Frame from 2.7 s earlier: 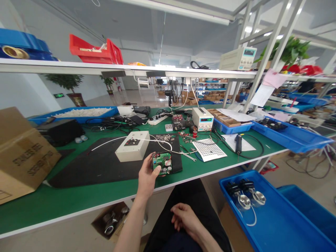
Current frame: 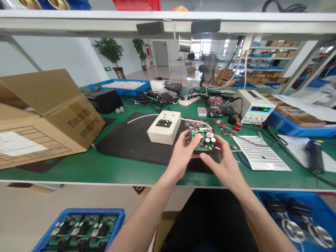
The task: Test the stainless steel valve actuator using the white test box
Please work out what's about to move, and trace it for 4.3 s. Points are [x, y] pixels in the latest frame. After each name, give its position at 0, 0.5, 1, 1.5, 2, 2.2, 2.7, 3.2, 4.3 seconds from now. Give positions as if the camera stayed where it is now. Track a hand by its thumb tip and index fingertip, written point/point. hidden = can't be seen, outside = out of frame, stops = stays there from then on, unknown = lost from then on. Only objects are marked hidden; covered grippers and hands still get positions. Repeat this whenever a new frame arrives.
stainless steel valve actuator with green circuit board: [203, 141] [202, 136] [201, 130] [197, 127] [199, 127] [199, 127] [197, 127] [198, 123] [198, 123]
left hand: [199, 134]/[195, 129] [199, 149]/[193, 131] [203, 139]/[205, 109] [194, 137]/[199, 119] [197, 138]/[201, 121] [197, 139]/[200, 122] [194, 139]/[199, 122] [200, 123]/[199, 110] [201, 120]/[201, 114]
right hand: [202, 154]/[214, 135] [202, 147]/[207, 126] [212, 138]/[206, 121] [207, 111]/[207, 108] [204, 124]/[198, 123] [202, 123]/[196, 123] [199, 123]/[195, 123] [201, 114]/[197, 113] [201, 112]/[199, 114]

